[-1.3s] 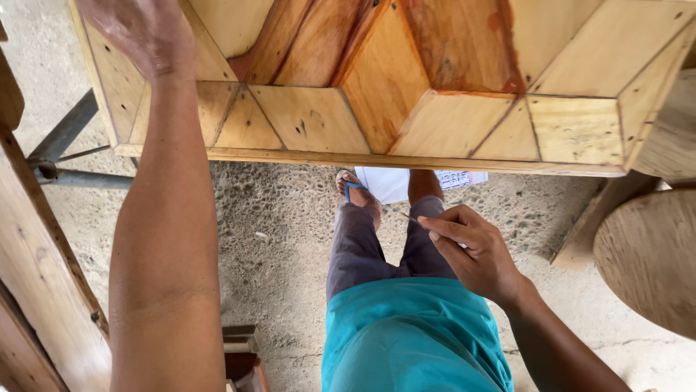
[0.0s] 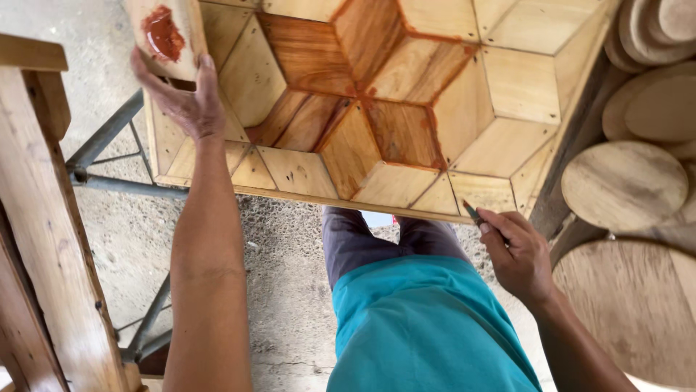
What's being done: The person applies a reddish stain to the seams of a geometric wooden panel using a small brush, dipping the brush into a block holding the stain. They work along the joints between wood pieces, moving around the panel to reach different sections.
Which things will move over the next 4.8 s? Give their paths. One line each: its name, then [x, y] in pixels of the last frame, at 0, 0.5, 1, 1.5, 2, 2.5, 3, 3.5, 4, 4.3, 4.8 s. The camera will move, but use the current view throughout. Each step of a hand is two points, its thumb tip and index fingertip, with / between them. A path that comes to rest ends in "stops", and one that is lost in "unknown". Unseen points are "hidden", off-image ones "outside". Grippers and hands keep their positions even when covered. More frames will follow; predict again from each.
wooden block with reddish stain: [165, 35] [163, 31] [163, 183] [158, 267] [186, 285] [189, 287] [187, 292] [189, 289] [189, 287] [188, 274] [180, 276]
small thin brush: [476, 218] [449, 257] [440, 202] [443, 186] [448, 184] [429, 193] [433, 185] [433, 190] [427, 195] [427, 193] [430, 189]
left hand: [200, 48]/[116, 33] [198, 45]/[122, 33] [191, 203]/[135, 182] [183, 285]/[122, 271] [210, 305]/[156, 293] [213, 306]/[157, 295] [212, 308]/[156, 299] [214, 306]/[159, 296] [213, 306]/[160, 292] [210, 294]/[157, 277] [202, 298]/[151, 282]
right hand: [486, 227]/[481, 211] [451, 273]/[457, 258] [434, 202]/[441, 195] [441, 198]/[440, 190] [456, 192]/[449, 182] [436, 202]/[429, 195] [437, 200]/[431, 188] [447, 199]/[437, 190] [436, 204]/[427, 193] [421, 205]/[424, 193] [442, 204]/[433, 194]

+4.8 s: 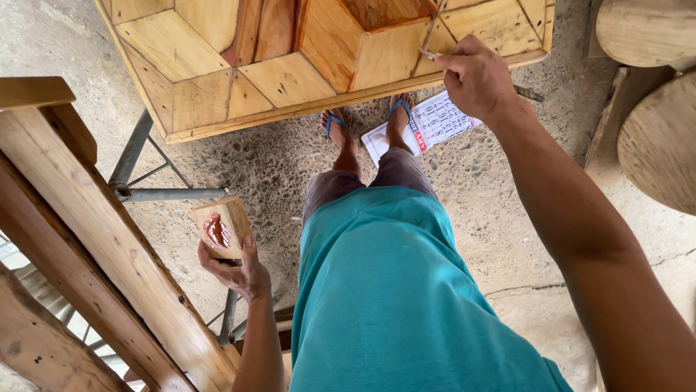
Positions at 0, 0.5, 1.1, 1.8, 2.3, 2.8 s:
small thin brush: [433, 58] [444, 53] [425, 85] [437, 75] [437, 69] [425, 89]
right hand: [450, 68]/[438, 62] [450, 66]/[437, 60] [436, 89]/[426, 83] [444, 93]/[440, 77] [441, 80]/[432, 78] [433, 91]/[424, 88]

